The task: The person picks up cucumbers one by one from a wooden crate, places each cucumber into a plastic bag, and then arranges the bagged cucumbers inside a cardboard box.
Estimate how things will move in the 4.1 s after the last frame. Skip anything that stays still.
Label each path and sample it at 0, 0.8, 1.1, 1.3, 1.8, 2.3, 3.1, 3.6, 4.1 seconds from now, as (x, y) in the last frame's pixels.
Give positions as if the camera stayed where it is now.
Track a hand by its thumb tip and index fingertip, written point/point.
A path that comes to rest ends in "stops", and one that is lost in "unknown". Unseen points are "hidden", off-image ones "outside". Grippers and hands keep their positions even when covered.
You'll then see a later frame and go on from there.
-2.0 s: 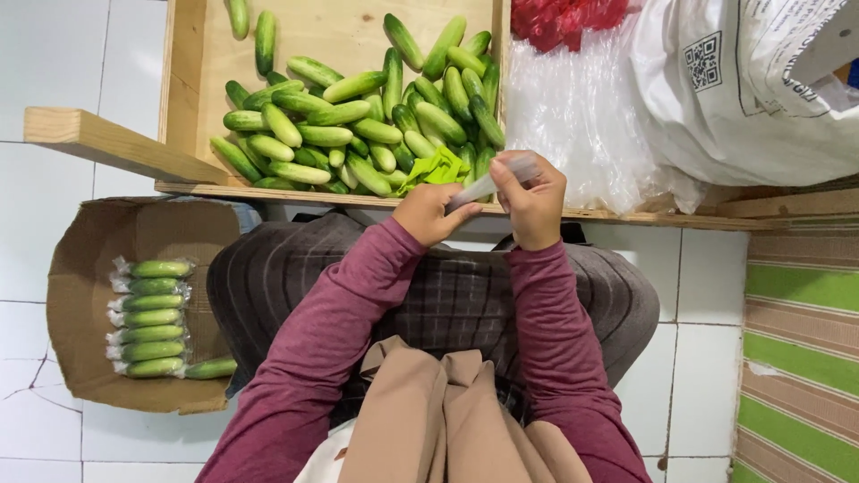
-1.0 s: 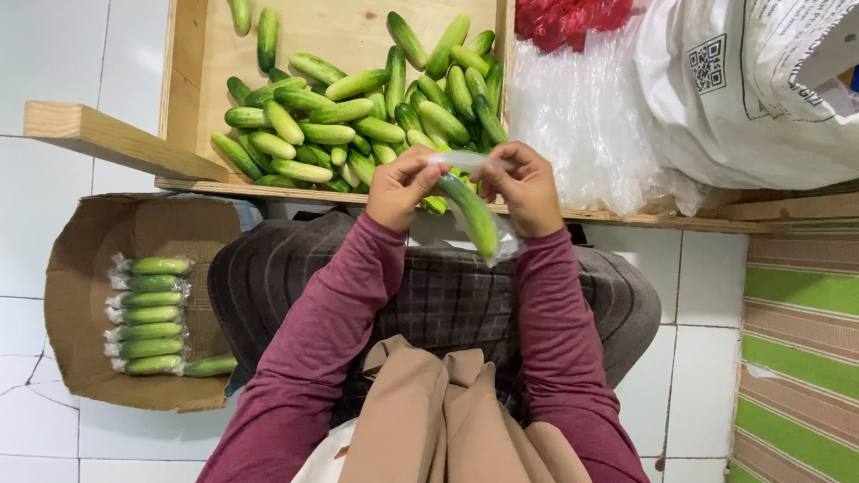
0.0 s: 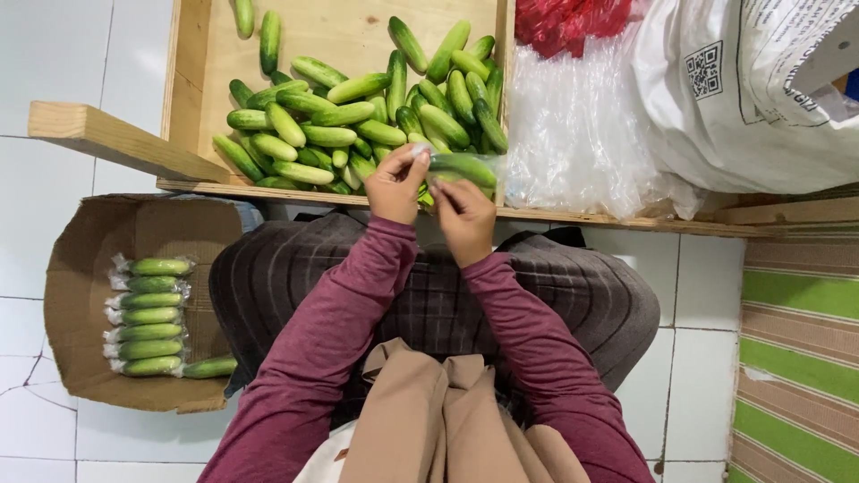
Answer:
cucumber in clear plastic bag: (460, 168) (463, 210) (461, 217) (462, 210) (455, 219) (458, 218) (436, 214) (445, 220) (466, 193)
left hand: (426, 155)/(425, 149) (453, 170)/(453, 162) (464, 184)/(456, 169) (460, 184)/(450, 169) (458, 183)/(452, 173) (457, 189)/(449, 179) (433, 165)/(433, 156) (451, 182)/(458, 169) (472, 189)/(471, 166)
right hand: (431, 185)/(431, 181) (462, 171)/(460, 170) (465, 169)/(462, 169) (476, 162)/(465, 158) (455, 176)/(449, 159) (455, 179)/(450, 164) (446, 175)/(447, 178) (460, 176)/(457, 169) (491, 162)/(483, 168)

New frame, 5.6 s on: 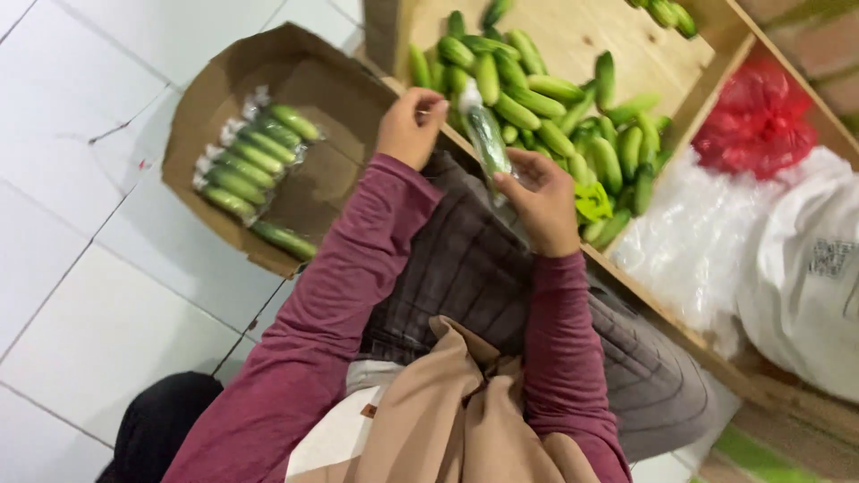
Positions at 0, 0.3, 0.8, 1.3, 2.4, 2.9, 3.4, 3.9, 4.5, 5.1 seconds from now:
cucumber in clear plastic bag: (487, 142) (347, 116) (307, 104) (305, 112) (311, 106) stops
lime green cloth: (592, 203) (592, 203) (592, 203) (592, 203) (592, 203) (593, 204) (583, 216) (567, 245) (583, 243) (623, 238)
green cucumber: (643, 190) (643, 190) (643, 190) (643, 190) (643, 190) (643, 190) (643, 190) (643, 190) (640, 201) (659, 198)
left hand: (442, 103)/(441, 103) (365, 136)/(361, 137) (345, 158)/(331, 145) (344, 157)/(324, 145) (432, 142)/(435, 113) (583, 223)/(600, 210) (581, 215)/(588, 210) (633, 204)/(649, 206) (637, 193)/(643, 196) (663, 180)/(668, 185)
right hand: (496, 174)/(504, 154) (358, 134)/(366, 112) (320, 124)/(328, 107) (316, 132)/(321, 114) (425, 140)/(439, 111) (622, 239)/(625, 220) (594, 238)/(634, 220) (608, 247)/(617, 229) (625, 242)/(645, 232) (676, 243)/(707, 250)

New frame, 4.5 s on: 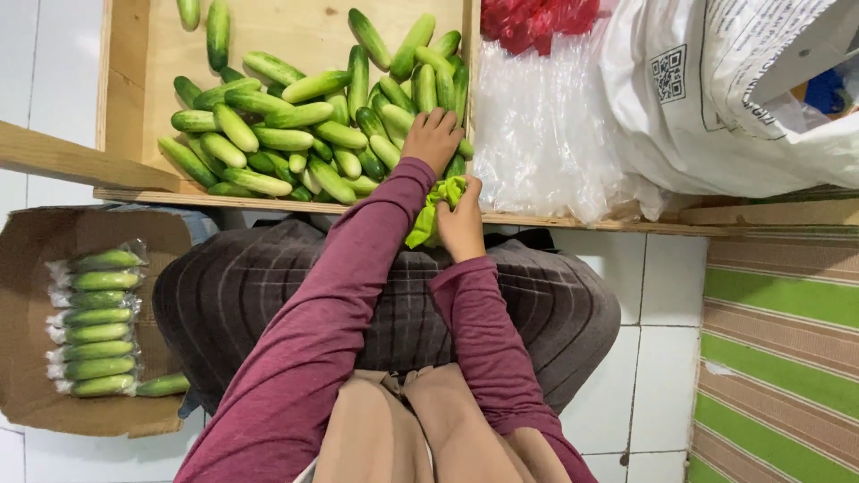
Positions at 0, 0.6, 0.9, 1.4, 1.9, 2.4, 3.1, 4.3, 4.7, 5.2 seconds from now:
lime green cloth: (436, 211) (457, 190) (445, 199) (386, 212) (410, 203) (425, 207) (392, 219) (439, 213) (432, 211) (399, 213)
green cucumber: (458, 140) (429, 152) (381, 214) (383, 179) (396, 204) (410, 222) (391, 187) (392, 214) (388, 202) (391, 184)
left hand: (452, 133)/(455, 134) (415, 137)/(432, 132) (366, 187)/(405, 211) (366, 158)/(379, 158) (382, 167)/(399, 171) (411, 186)/(421, 194) (377, 168)/(395, 172) (391, 176)/(419, 193) (379, 169)/(410, 176) (374, 162)/(384, 170)
right hand: (443, 204)/(459, 180) (470, 186)/(507, 170) (463, 192)/(489, 176) (387, 223)/(372, 204) (415, 205)/(400, 195) (428, 204)/(420, 188) (388, 220)/(377, 213) (428, 200)/(443, 183) (443, 202)/(445, 183) (394, 221)/(378, 209)

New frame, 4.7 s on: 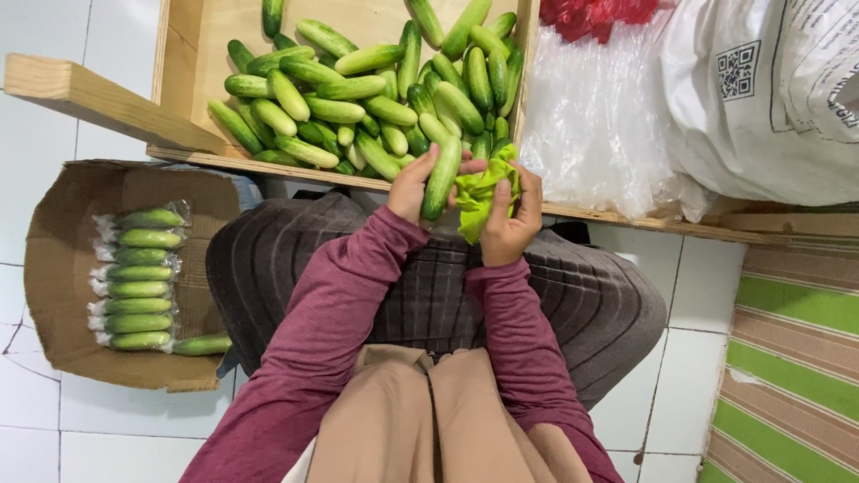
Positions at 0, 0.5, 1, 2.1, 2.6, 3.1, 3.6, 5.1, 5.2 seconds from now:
lime green cloth: (483, 192) (447, 192) (434, 200) (483, 192) (472, 186) (433, 204) (482, 190) (469, 182) (469, 154)
green cucumber: (442, 178) (440, 162) (430, 165) (458, 197) (449, 192) (421, 162) (459, 197) (448, 184) (444, 183)
left hand: (436, 144)/(466, 155) (426, 139)/(433, 148) (410, 142)/(422, 149) (472, 164)/(476, 159) (456, 154)/(463, 156) (404, 132)/(416, 137) (467, 164)/(469, 165) (452, 152)/(451, 151) (442, 148)/(443, 146)
right hand: (506, 180)/(509, 161) (448, 198)/(438, 183) (434, 210)/(423, 199) (488, 178)/(485, 159) (471, 182)/(469, 163) (431, 213)/(422, 201) (487, 175)/(484, 157) (472, 169)/(480, 147) (463, 170)/(475, 140)

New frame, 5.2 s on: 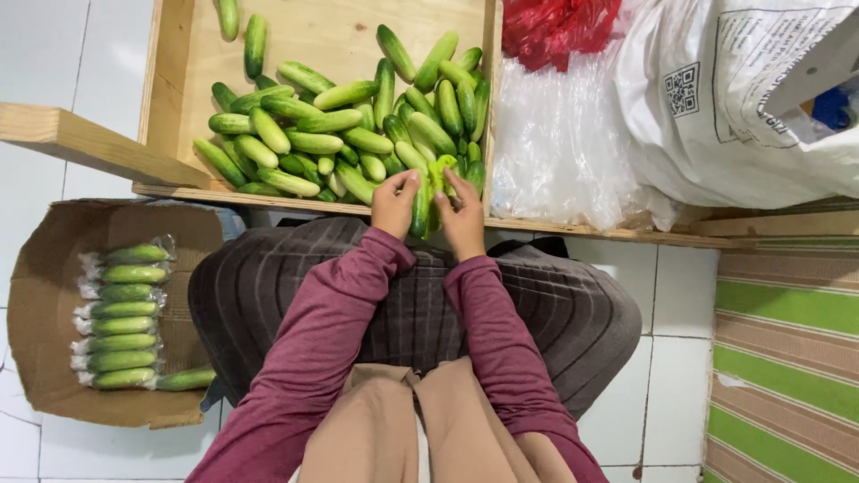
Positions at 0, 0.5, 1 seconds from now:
green cucumber: (421, 207) (458, 217) (573, 277)
left hand: (417, 173)/(418, 172) (454, 198)/(446, 191) (562, 194)/(557, 195)
right hand: (438, 193)/(447, 165) (450, 225)/(462, 204) (564, 281)/(571, 262)

